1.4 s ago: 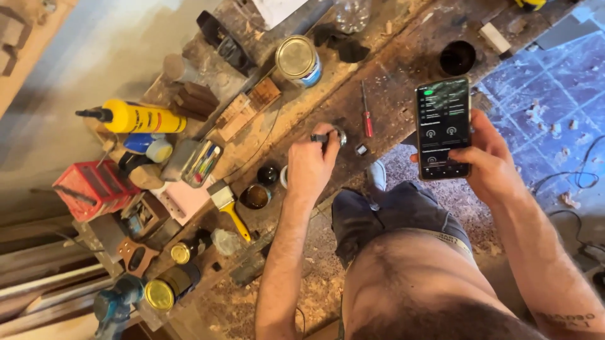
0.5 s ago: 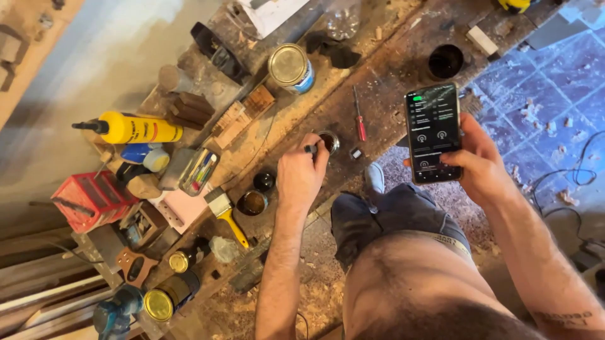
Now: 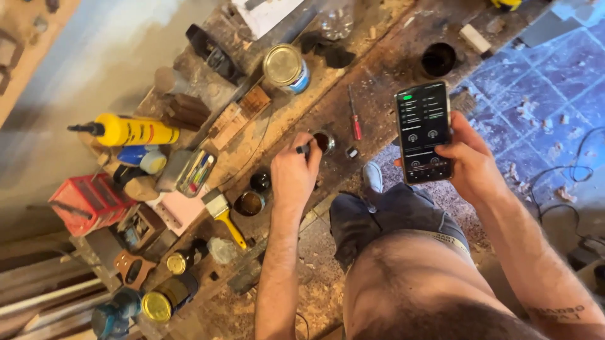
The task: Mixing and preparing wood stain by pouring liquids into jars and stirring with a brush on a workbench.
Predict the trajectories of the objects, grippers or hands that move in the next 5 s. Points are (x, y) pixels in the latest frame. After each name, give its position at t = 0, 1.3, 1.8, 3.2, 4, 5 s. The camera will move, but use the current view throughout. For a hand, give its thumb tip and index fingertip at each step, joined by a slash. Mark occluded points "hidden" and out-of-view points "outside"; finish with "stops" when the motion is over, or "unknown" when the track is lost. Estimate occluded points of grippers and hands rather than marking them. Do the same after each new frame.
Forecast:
black smartphone: (424, 132) (427, 138) (432, 144) (436, 148) (448, 153) (448, 145)
right hand: (440, 154)/(432, 120) (453, 134)/(434, 115) (456, 132)/(432, 116) (465, 122)/(436, 116) (472, 123)/(437, 124) (453, 142)/(444, 124)

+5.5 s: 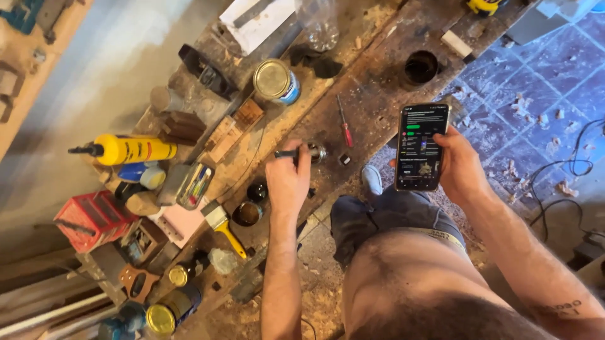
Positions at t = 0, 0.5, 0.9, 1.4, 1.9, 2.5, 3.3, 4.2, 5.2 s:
black smartphone: (422, 147) (415, 143) (411, 143) (405, 143) (406, 141) (414, 145) (417, 148) (410, 153) (400, 151)
left hand: (309, 150)/(312, 153) (305, 152)/(305, 151) (299, 146)/(301, 146) (295, 147)/(299, 146) (301, 148)/(303, 148) (298, 148)/(301, 147) (301, 149)/(307, 151) (305, 150)/(308, 149) (300, 153)/(303, 152)
right hand: (431, 139)/(418, 123) (424, 137)/(410, 121) (422, 134)/(408, 115) (415, 136)/(402, 117) (416, 134)/(406, 116) (436, 110)/(407, 106) (451, 112)/(406, 119) (428, 140)/(412, 127) (408, 164)/(405, 135)

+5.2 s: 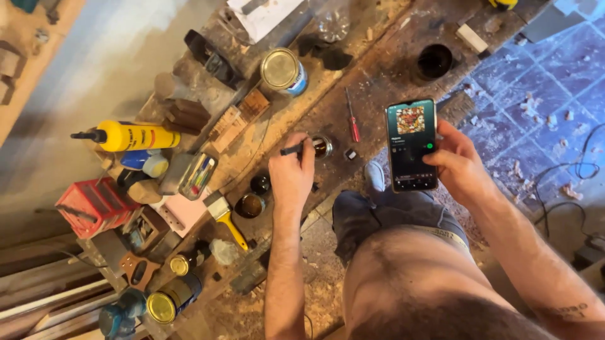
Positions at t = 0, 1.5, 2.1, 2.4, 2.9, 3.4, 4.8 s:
black smartphone: (412, 145) (409, 144) (405, 144) (404, 147) (404, 150) (412, 150) (435, 217)
left hand: (309, 144)/(312, 143) (305, 140)/(308, 139) (308, 147)/(310, 147) (305, 145)/(306, 142) (305, 145)/(307, 143) (309, 147)/(311, 146) (295, 145)/(300, 146)
right hand: (421, 159)/(418, 129) (421, 155)/(415, 126) (417, 160)/(408, 131) (412, 157)/(409, 128) (403, 159)/(404, 129) (436, 143)/(413, 124) (474, 195)/(411, 186)

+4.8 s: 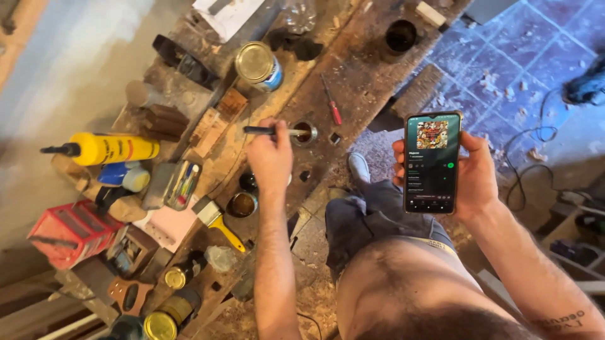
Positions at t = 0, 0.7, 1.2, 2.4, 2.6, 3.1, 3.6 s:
black smartphone: (431, 162) (434, 136) (403, 143) (354, 234) (367, 264) (390, 266) hidden
left hand: (285, 121)/(290, 122) (314, 166)/(275, 166) (451, 160)/(367, 151) (394, 233)/(344, 237) (407, 269)/(370, 266) (400, 264)/(400, 265) (349, 244)/(332, 248)
right hand: (464, 133)/(404, 139) (460, 94)/(407, 112) (411, 115)/(382, 127) (347, 234)/(330, 224) (367, 230)/(346, 220) (401, 148)/(386, 144) (363, 146)/(353, 133)

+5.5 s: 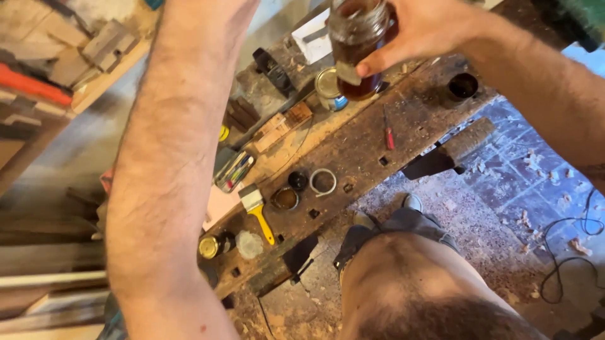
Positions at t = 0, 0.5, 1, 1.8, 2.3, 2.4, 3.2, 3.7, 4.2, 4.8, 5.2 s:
black-handled stirring tool: hidden hidden (363, 62) (357, 139) (352, 146) (353, 143) (351, 142) (355, 146) (353, 144) stops
clear glass jar of brown stain: (359, 49) (360, 47) (363, 95) (368, 146) stops
right hand: (364, 77)/(345, 16) (364, 81)/(336, 11) (358, 129)/(350, 88) (361, 155)/(355, 129) (361, 148)/(352, 121) stops

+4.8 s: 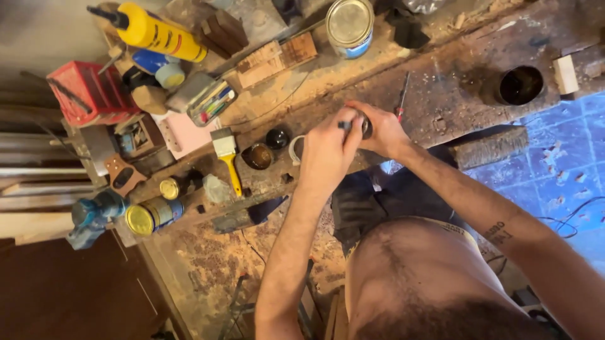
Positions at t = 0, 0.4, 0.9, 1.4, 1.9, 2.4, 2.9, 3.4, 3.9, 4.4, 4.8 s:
left hand: (358, 123)/(354, 124) (355, 115)/(352, 118) (355, 121)/(349, 126) (362, 123)/(357, 125) (359, 128)/(351, 128) (359, 135)/(353, 133) (357, 128)/(355, 125) (349, 123)/(349, 121) (347, 126)/(339, 116) (310, 251)/(310, 245) (330, 274)/(335, 276)
right hand: (347, 144)/(346, 105) (349, 142)/(351, 102) (346, 145)/(349, 104) (350, 143)/(353, 103) (347, 146)/(348, 106) (346, 143)/(348, 107) (345, 148)/(350, 109) (342, 147)/(346, 113) (344, 150)/(358, 94) (375, 161)/(387, 119) (353, 208)/(347, 195)

